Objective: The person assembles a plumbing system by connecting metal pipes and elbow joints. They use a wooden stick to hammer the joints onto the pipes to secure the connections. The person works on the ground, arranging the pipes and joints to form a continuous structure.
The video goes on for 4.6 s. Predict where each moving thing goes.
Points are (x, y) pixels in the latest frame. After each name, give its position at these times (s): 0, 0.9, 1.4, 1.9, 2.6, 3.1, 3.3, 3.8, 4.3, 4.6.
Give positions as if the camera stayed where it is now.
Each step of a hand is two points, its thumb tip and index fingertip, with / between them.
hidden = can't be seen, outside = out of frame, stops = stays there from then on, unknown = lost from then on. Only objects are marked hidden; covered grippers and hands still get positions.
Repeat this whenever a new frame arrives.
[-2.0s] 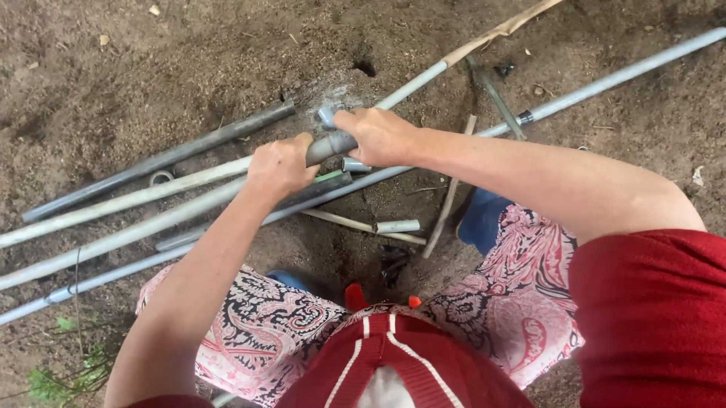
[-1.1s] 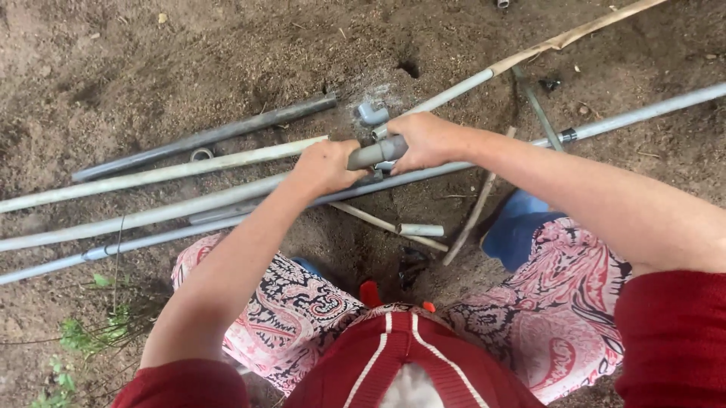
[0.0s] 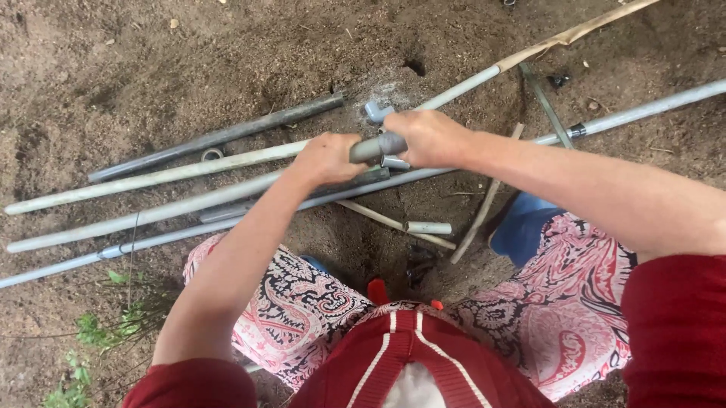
large gray PVC elbow joint: (392, 143) (392, 121) (398, 122) (445, 96) (443, 104) (446, 109) (443, 93) (376, 112) (353, 105) (349, 109)
long light gray PVC pipe: (181, 209) (183, 198) (180, 200) (175, 186) (213, 177) (207, 201) stops
stained pale green PVC pipe: (168, 176) (168, 176) (168, 176) (168, 176) (168, 176) (189, 172) (190, 172) (197, 171) stops
left hand: (366, 168)/(356, 155) (355, 144)/(347, 127) (347, 153)/(347, 145) (327, 129)/(318, 108) (329, 169)/(339, 152) (322, 167)/(318, 140) (325, 167)/(318, 142) (399, 140)/(377, 90) (351, 108)/(351, 94) (338, 100)/(350, 104)
right hand: (399, 151)/(386, 124) (392, 150)/(387, 130) (427, 106)/(426, 126) (447, 111)/(452, 88) (456, 114)/(452, 104) (454, 131)/(453, 101) (440, 118)/(449, 87) (361, 104)/(376, 113) (399, 83)/(389, 90) (379, 111)/(367, 95)

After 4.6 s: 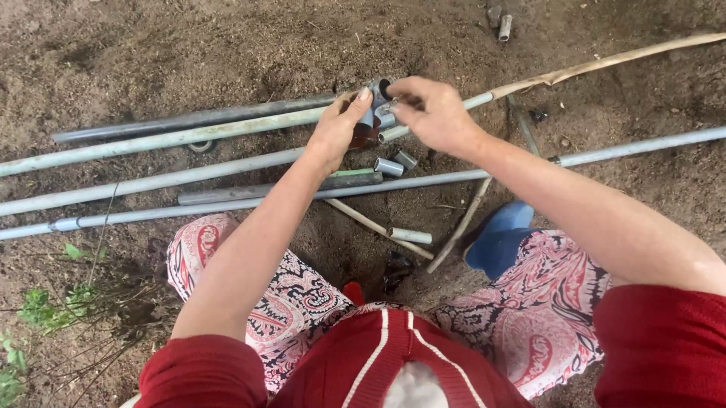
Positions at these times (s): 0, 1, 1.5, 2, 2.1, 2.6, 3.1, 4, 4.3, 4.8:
large gray PVC elbow joint: (369, 102) (345, 94) (346, 63) (315, 46) (304, 58) (296, 80) (294, 81) (320, 81) (322, 81) (325, 87)
short light gray PVC pipe: (437, 117) (437, 117) (437, 117) (437, 117) (437, 117) (437, 117) (437, 117) (441, 116) (453, 92) (464, 70)
long tan flattened hose: (613, 59) (613, 59) (613, 59) (613, 59) (613, 59) (613, 59) (613, 59) (613, 59) outside outside
left hand: (365, 90)/(367, 98) (337, 80)/(340, 89) (337, 40)/(340, 45) (306, 35)/(313, 35) (299, 45)/(302, 45) (294, 60)/(288, 70) (297, 60)/(285, 73) (322, 63)/(313, 71) (322, 64)/(316, 74) (339, 75)/(326, 79)
right hand: (402, 109)/(392, 92) (438, 162)/(443, 157) (487, 125)/(490, 115) (496, 147)/(495, 139) (494, 135)/(498, 122) (513, 153)/(528, 144) (515, 149)/(520, 143) (408, 118)/(423, 132) (413, 104)/(422, 104) (427, 84)/(424, 86)

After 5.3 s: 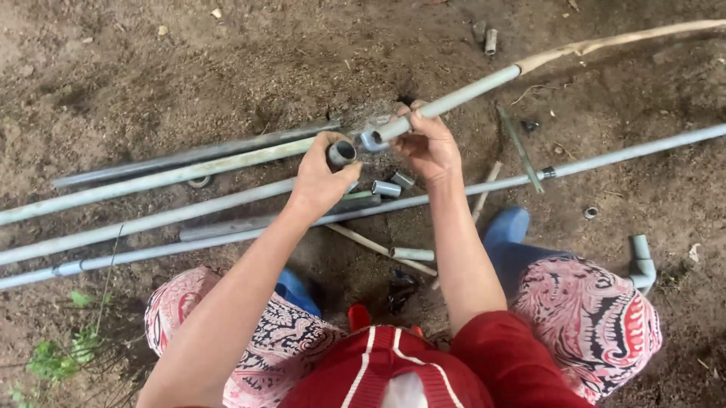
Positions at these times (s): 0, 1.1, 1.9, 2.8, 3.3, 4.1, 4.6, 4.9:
large gray PVC elbow joint: (343, 159) (371, 186) (365, 179) (372, 206) (350, 174) (362, 195) (315, 196) (333, 189)
short light gray PVC pipe: (447, 103) (451, 140) (447, 147) (417, 140) (387, 127) (425, 122) (404, 145) (386, 160)
long tan flattened hose: (630, 37) (574, 52) (554, 44) (606, 47) (631, 71) (603, 38) (628, 42) (647, 39)
left hand: (358, 164)/(347, 144) (386, 196)/(377, 181) (379, 186)/(369, 167) (409, 182)/(387, 133) (351, 111)/(357, 113) (370, 151)/(374, 131) (304, 129)/(326, 135) (332, 140)/(328, 152)
right hand: (415, 112)/(415, 105) (459, 113)/(460, 121) (450, 120)/(452, 126) (437, 107)/(428, 120) (495, 93)/(491, 108) (530, 58)/(523, 58) (570, 69)/(565, 66) (586, 59)/(579, 56)

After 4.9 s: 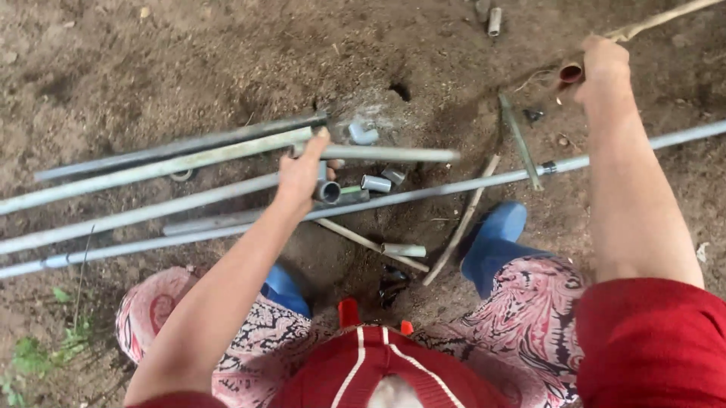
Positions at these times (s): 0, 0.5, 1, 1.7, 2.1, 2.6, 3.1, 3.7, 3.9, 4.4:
large gray PVC elbow joint: (326, 185) (346, 216) (369, 203) (329, 197) (293, 149) (272, 160) (277, 163) (287, 136) (284, 135) (299, 112)
short light gray PVC pipe: (380, 154) (401, 174) (378, 208) stops
long tan flattened hose: (658, 19) (644, 14) (495, 64) (454, 82) (444, 154) (452, 164) (465, 166) (485, 142) (483, 138) (491, 141)
left hand: (323, 134)/(319, 146) (364, 184)/(359, 191) (405, 165)/(383, 133) (338, 135)/(336, 131) (266, 101)/(269, 103) (249, 101)/(249, 95) (272, 111)/(264, 105) (323, 118)/(291, 104) (314, 110)/(288, 107) (362, 149)/(341, 130)
right hand: (592, 43)/(585, 40) (555, 33)/(595, 18) (387, 104)/(393, 112) (345, 151)/(336, 121) (332, 164)/(317, 110) (323, 178)/(334, 154) (329, 173)/(334, 161) (341, 181)/(342, 156) (344, 175)/(348, 151) (358, 155)/(370, 136)

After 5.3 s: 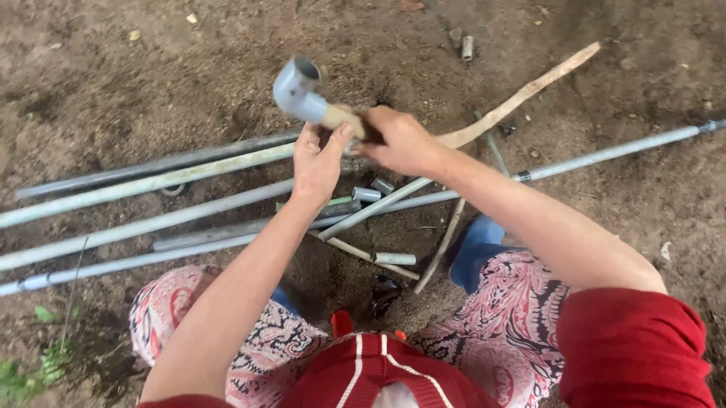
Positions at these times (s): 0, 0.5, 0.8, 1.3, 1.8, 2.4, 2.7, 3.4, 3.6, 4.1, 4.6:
large gray PVC elbow joint: (296, 93) (303, 101) (304, 103) (297, 98) (277, 111) (271, 106) (338, 86) (367, 130) (357, 133) (353, 139) (355, 142)
long tan flattened hose: (476, 129) (470, 128) (470, 126) (473, 123) (469, 138) (467, 133) (485, 104) (486, 116) (480, 123) (481, 130) (481, 133)
left hand: (351, 122)/(343, 111) (381, 145)/(368, 135) (378, 139)/(366, 127) (378, 137)/(360, 117) (370, 154)/(357, 134) (363, 150)/(344, 136) (366, 178)/(357, 157) (363, 144)/(354, 116) (366, 152)/(356, 113) (362, 155)/(351, 118) (362, 156)/(353, 118)
right hand: (362, 149)/(360, 123) (367, 151)/(372, 139) (366, 149)/(375, 139) (364, 159)/(378, 140) (366, 152)/(375, 151) (366, 144)/(365, 137) (414, 118)/(419, 116) (417, 155)/(417, 144) (405, 153)/(400, 145) (409, 158)/(402, 152) (417, 165)/(404, 154)

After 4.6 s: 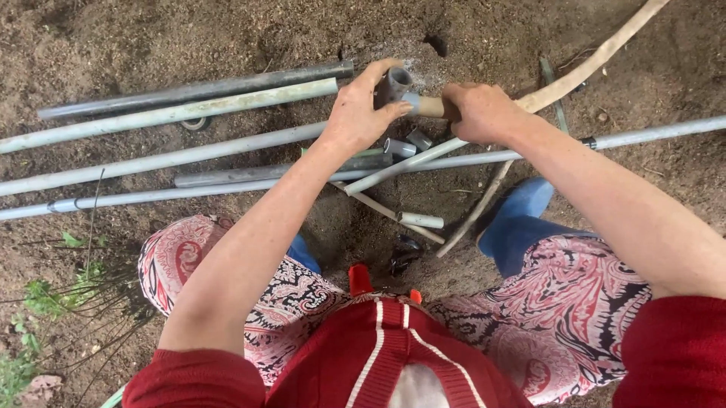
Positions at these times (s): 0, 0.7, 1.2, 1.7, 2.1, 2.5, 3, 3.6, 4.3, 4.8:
large gray PVC elbow joint: (398, 91) (394, 99) (396, 104) (398, 106) (396, 104) (392, 112) (396, 106) (396, 94) (387, 84) (383, 52)
short light gray PVC pipe: (410, 163) (412, 160) (414, 163) (396, 141) (376, 131) (409, 130) stops
long tan flattened hose: (556, 91) (557, 93) (557, 96) (557, 97) (558, 93) (566, 92) (564, 91) (558, 78) (550, 64) (551, 65)
left hand: (406, 109)/(400, 60) (367, 180)/(356, 155) (356, 183)/(357, 169) (345, 155)/(335, 145) (324, 141)/(319, 144) (347, 95)/(345, 90) (408, 130)/(398, 81) (414, 124)/(399, 75) (436, 108)/(426, 80) (443, 87)/(438, 73)
right hand: (467, 124)/(453, 109) (462, 130)/(454, 112) (461, 135)/(454, 116) (465, 136)/(454, 119) (463, 138)/(453, 121) (464, 140)/(452, 119) (461, 139)/(451, 119) (447, 125)/(446, 105) (427, 110)/(434, 102) (432, 94)/(434, 74)

